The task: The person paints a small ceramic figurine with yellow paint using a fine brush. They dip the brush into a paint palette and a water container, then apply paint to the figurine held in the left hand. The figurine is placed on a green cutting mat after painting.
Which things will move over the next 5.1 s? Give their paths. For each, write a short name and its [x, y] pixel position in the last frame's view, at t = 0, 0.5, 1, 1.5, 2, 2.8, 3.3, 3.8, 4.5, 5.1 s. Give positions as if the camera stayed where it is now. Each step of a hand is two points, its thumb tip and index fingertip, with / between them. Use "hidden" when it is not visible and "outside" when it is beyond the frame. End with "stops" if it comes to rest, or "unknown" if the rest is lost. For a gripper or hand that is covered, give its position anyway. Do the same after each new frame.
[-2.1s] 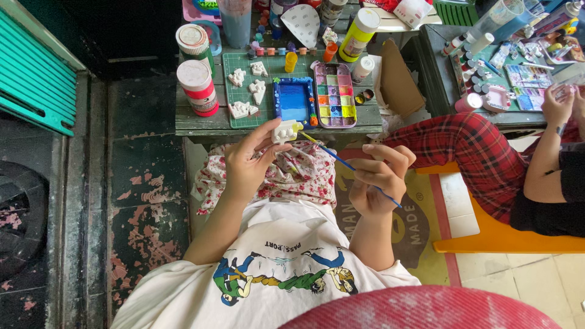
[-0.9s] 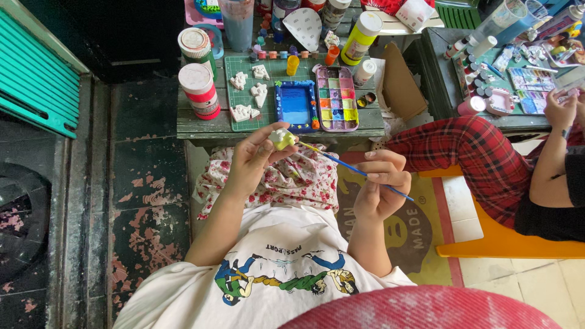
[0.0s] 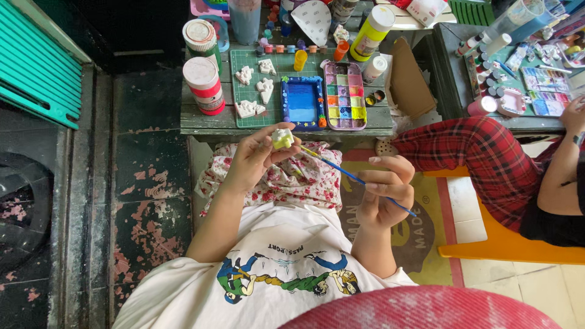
small white and yellow ceramic figurine: [282, 139] [283, 146] [282, 146] [279, 147] [281, 148] [281, 145] [283, 144] [290, 147] [293, 149] [294, 142]
fine blue paintbrush: [357, 180] [349, 186] [350, 187] [349, 185] [346, 184] [347, 187] [350, 180] [378, 169] [370, 154] [381, 152]
left hand: [267, 139]/[288, 126] [268, 145]/[293, 135] [266, 144]/[293, 136] [263, 144]/[292, 138] [265, 145]/[292, 139] [266, 142]/[292, 135] [270, 146]/[289, 131] [282, 158]/[283, 136] [287, 156]/[286, 139] [287, 156]/[288, 129]
right hand: [370, 180]/[377, 185] [358, 186]/[365, 190] [362, 185]/[369, 192] [358, 184]/[365, 189] [354, 183]/[359, 189] [355, 188]/[361, 191] [357, 179]/[364, 183] [390, 172]/[395, 172] [389, 152]/[390, 150] [398, 157]/[399, 153]

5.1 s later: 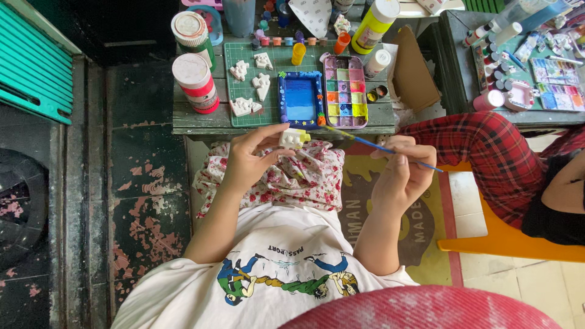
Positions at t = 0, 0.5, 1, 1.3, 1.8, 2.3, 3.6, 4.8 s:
small white and yellow ceramic figurine: [293, 138] [287, 128] [281, 120] [279, 123] [280, 125] [284, 127] [297, 136] [294, 137]
fine blue paintbrush: [382, 149] [396, 143] [372, 142] [355, 135] [355, 131] [359, 131] [343, 166] [349, 167]
left hand: [286, 152]/[287, 125] [280, 134]/[280, 118] [277, 129]/[274, 117] [275, 132]/[272, 122] [277, 137]/[274, 125] [280, 138]/[276, 125] [288, 147]/[285, 135] [287, 148]/[283, 137]
right hand: [400, 154]/[401, 150] [409, 152]/[409, 145] [376, 145]/[372, 143] [358, 140]/[356, 134] [355, 135]/[354, 130] [359, 133]/[359, 131] [358, 168]/[355, 167] [361, 170]/[358, 171]

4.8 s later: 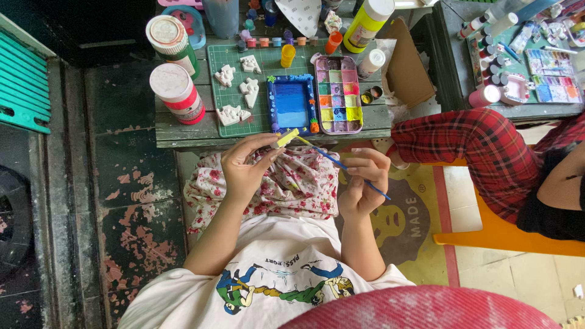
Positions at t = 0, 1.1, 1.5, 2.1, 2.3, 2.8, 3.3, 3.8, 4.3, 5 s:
small white and yellow ceramic figurine: [287, 138] [286, 138] [285, 139] [283, 139] [283, 139] [280, 138] [278, 136] [266, 131] [261, 130] [275, 142]
fine blue paintbrush: [345, 168] [347, 165] [348, 166] [344, 168] [344, 168] [344, 167] [359, 162] [380, 138] [350, 127] [374, 136]
left hand: [280, 150]/[275, 138] [277, 151]/[272, 137] [274, 151]/[272, 138] [272, 150]/[271, 137] [272, 149]/[271, 137] [271, 147]/[268, 136] [271, 146]/[268, 135] [263, 138]/[260, 124] [257, 137]/[251, 122] [269, 145]/[269, 133]
right hand: [356, 172]/[353, 172] [360, 170]/[358, 168] [363, 171]/[359, 169] [352, 170]/[352, 170] [353, 169]/[353, 170] [354, 169]/[352, 170] [371, 163]/[368, 164] [389, 141]/[386, 137] [349, 129]/[348, 124] [385, 142]/[383, 138]

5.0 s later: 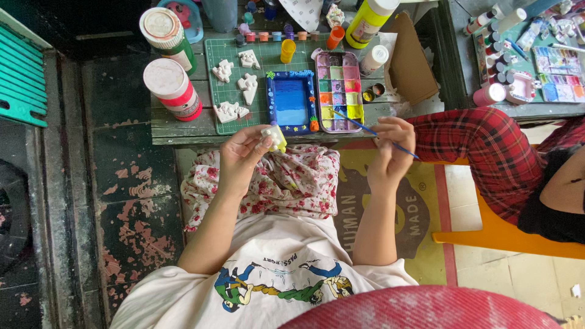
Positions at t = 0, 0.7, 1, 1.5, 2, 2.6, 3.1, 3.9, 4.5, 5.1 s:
small white and yellow ceramic figurine: [274, 138] [286, 147] [287, 148] [288, 149] [287, 150] [286, 148] [284, 148] stops
fine blue paintbrush: [375, 133] [346, 173] [355, 169] [353, 171] [349, 174] [349, 176] [352, 176] [346, 177] [347, 174] [348, 172]
left hand: [268, 142]/[269, 129] [281, 156]/[263, 128] [280, 157]/[265, 131] [279, 156]/[262, 135] [281, 157]/[263, 129] [279, 155]/[264, 129] [275, 155]/[262, 130] [277, 154]/[262, 131] [273, 154]/[261, 129] [275, 148]/[271, 123]
right hand: [386, 140]/[384, 137] [361, 178]/[359, 175] [373, 175]/[369, 170] [371, 175]/[367, 172] [363, 179]/[360, 173] [364, 177]/[360, 172] [371, 185]/[367, 179] [356, 180]/[356, 179] [362, 180]/[361, 176] [362, 177]/[356, 174]

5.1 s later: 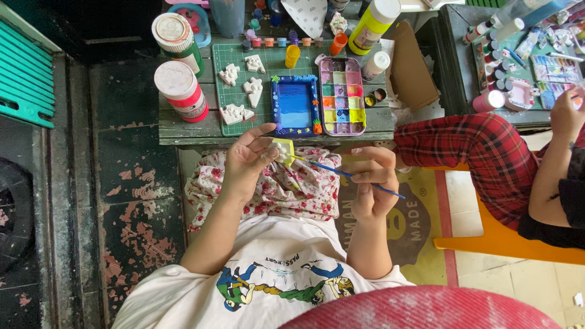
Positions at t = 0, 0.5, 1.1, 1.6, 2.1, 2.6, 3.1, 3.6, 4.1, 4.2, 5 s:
right hand: [364, 180]/[358, 177] [355, 183]/[355, 186] [351, 182]/[348, 185] [352, 184]/[351, 186] [354, 182]/[351, 186] [357, 181]/[355, 183] [351, 176]/[349, 179] [352, 175]/[350, 179] stops

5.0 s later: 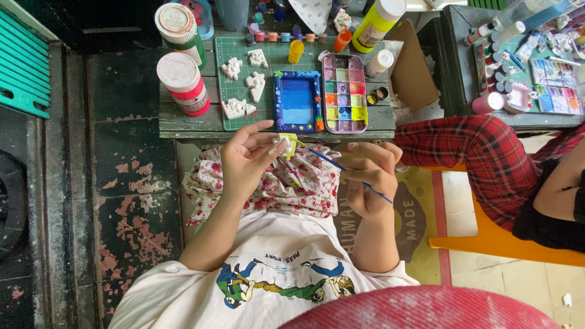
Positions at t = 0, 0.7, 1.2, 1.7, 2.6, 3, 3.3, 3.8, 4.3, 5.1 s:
small white and yellow ceramic figurine: [287, 144] [287, 142] [288, 141] [289, 143] [296, 149] [299, 152] [301, 145] [294, 141] [283, 134] [275, 120]
fine blue paintbrush: [345, 170] [347, 170] [348, 170] [347, 168] [342, 142] [334, 133] [336, 139] [329, 147] [401, 141] [361, 134]
left hand: [281, 146]/[272, 124] [282, 144]/[271, 120] [281, 144]/[272, 119] [283, 145]/[272, 118] [292, 153]/[282, 121] [295, 154]/[286, 122] [299, 161]/[287, 121] [291, 149]/[275, 119] [278, 139]/[262, 111] [273, 124]/[255, 99]
right hand: [352, 168]/[350, 173] [354, 169]/[352, 173] [358, 168]/[355, 174] [353, 167]/[353, 173] [310, 159]/[335, 150] [305, 158]/[331, 147] [306, 150]/[329, 147] [300, 151]/[323, 150] [421, 170]/[398, 154] [364, 137]/[361, 134]

